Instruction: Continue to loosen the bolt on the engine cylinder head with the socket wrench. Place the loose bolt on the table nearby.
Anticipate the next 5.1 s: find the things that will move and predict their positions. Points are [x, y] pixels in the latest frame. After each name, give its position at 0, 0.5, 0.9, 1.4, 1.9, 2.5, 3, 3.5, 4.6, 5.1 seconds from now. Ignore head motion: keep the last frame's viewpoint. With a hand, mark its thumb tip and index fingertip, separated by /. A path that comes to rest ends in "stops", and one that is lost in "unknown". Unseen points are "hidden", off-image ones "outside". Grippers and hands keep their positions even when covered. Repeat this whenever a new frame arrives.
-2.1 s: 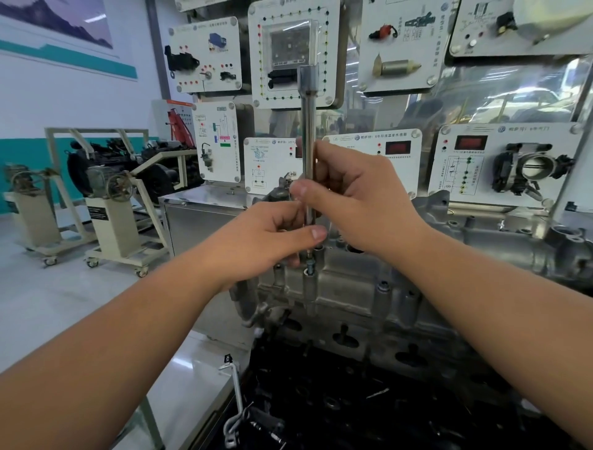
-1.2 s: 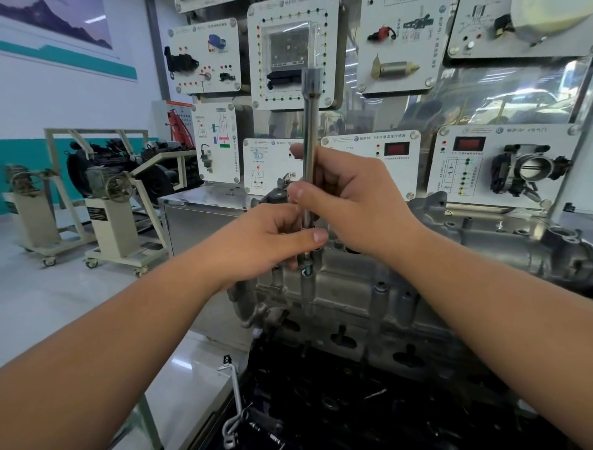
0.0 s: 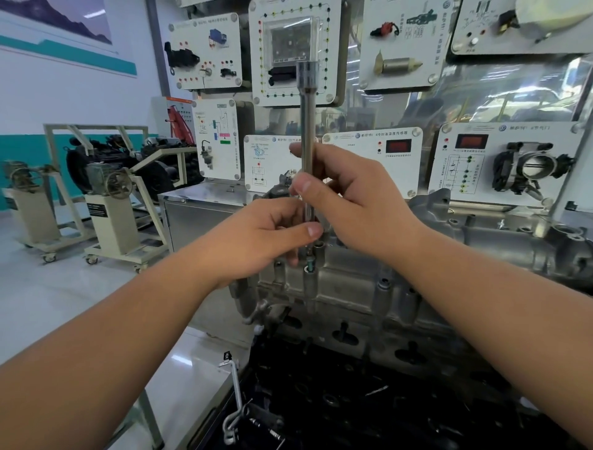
chrome socket wrench extension bar: [308, 161] [314, 160] [311, 160] [310, 161] [311, 161] [311, 162] [290, 160] [241, 155] hidden hidden
left hand: [319, 226]/[312, 234] [319, 225]/[302, 235] [316, 227]/[307, 242] [318, 227]/[311, 241] [327, 230]/[322, 243] [325, 227]/[316, 239] [314, 218]/[312, 234] [283, 180]/[286, 199] unknown
right hand: [299, 174]/[296, 168] [298, 173]/[286, 148] [300, 176]/[292, 161] [298, 177]/[286, 145] [295, 184]/[289, 157] [296, 182]/[288, 156] [296, 189]/[282, 168] [300, 271]/[298, 261] unknown

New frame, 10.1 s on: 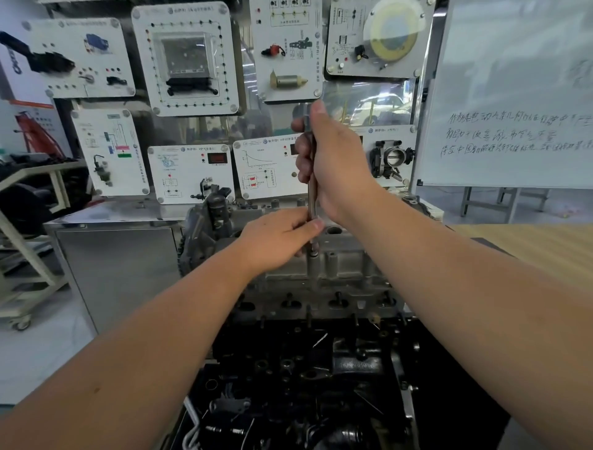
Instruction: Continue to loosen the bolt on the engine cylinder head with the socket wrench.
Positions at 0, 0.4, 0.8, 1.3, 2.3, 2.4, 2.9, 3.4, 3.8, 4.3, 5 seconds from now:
right hand: [316, 107]/[292, 131] [311, 115]/[303, 134] [301, 127]/[309, 142] [304, 132]/[298, 141] [304, 150]/[293, 158] [305, 148]/[297, 153] [308, 147]/[297, 158] [302, 152]/[296, 162] [299, 155]/[309, 164] [297, 154]/[312, 157] [304, 156]/[298, 160]

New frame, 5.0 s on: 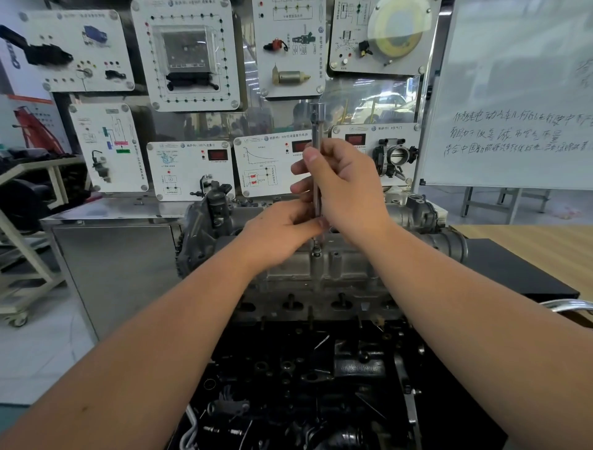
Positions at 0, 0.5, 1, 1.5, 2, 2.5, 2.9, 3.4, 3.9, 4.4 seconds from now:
left hand: [331, 218]/[326, 230] [330, 219]/[320, 234] [329, 216]/[320, 232] [333, 220]/[323, 227] [333, 221]/[314, 230] [337, 219]/[310, 231] [333, 222]/[311, 231] [328, 221]/[322, 227] [326, 225]/[322, 231] [330, 221]/[327, 228]
right hand: [308, 151]/[302, 156] [311, 147]/[303, 158] [311, 152]/[302, 166] [314, 153]/[308, 158] [307, 159]/[299, 175] [303, 133]/[308, 133] [324, 133]/[309, 139] [314, 138]/[298, 155] [317, 127]/[311, 155] [311, 122]/[298, 148]

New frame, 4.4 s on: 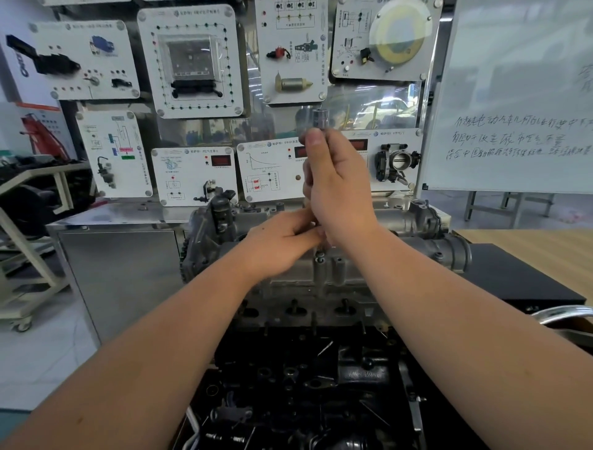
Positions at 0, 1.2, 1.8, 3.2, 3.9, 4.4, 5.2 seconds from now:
left hand: [333, 227]/[330, 233] [330, 225]/[328, 234] [339, 220]/[319, 237] [346, 180]/[338, 219] [341, 215]/[332, 225] [330, 216]/[329, 221] [325, 227]/[335, 229]
right hand: [314, 130]/[301, 155] [318, 147]/[308, 164] [325, 135]/[304, 156] [312, 111]/[297, 123] [325, 105]/[331, 139] [313, 107]/[322, 140] [302, 135]/[306, 168]

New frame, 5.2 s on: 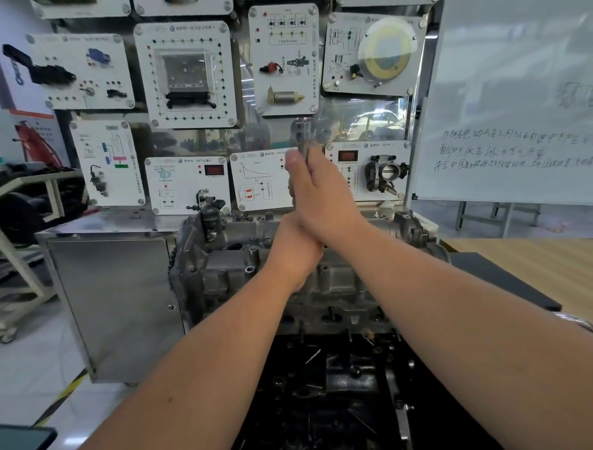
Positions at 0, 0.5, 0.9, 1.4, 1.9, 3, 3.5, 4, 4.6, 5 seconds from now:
left hand: [312, 236]/[321, 238] [318, 230]/[306, 239] [314, 237]/[314, 247] [327, 237]/[313, 244] [284, 98]/[295, 115] [303, 120]/[310, 134] [308, 129]/[313, 137] [310, 123]/[316, 134] [309, 117]/[309, 131] [318, 120]/[310, 133]
right hand: [287, 149]/[291, 180] [294, 172]/[299, 177] [305, 201]/[295, 192] [297, 205]/[285, 182] [292, 220]/[306, 223] [301, 238]/[299, 243] [296, 242]/[293, 243] [296, 240]/[294, 244] [293, 240]/[303, 243] [294, 237]/[297, 244]

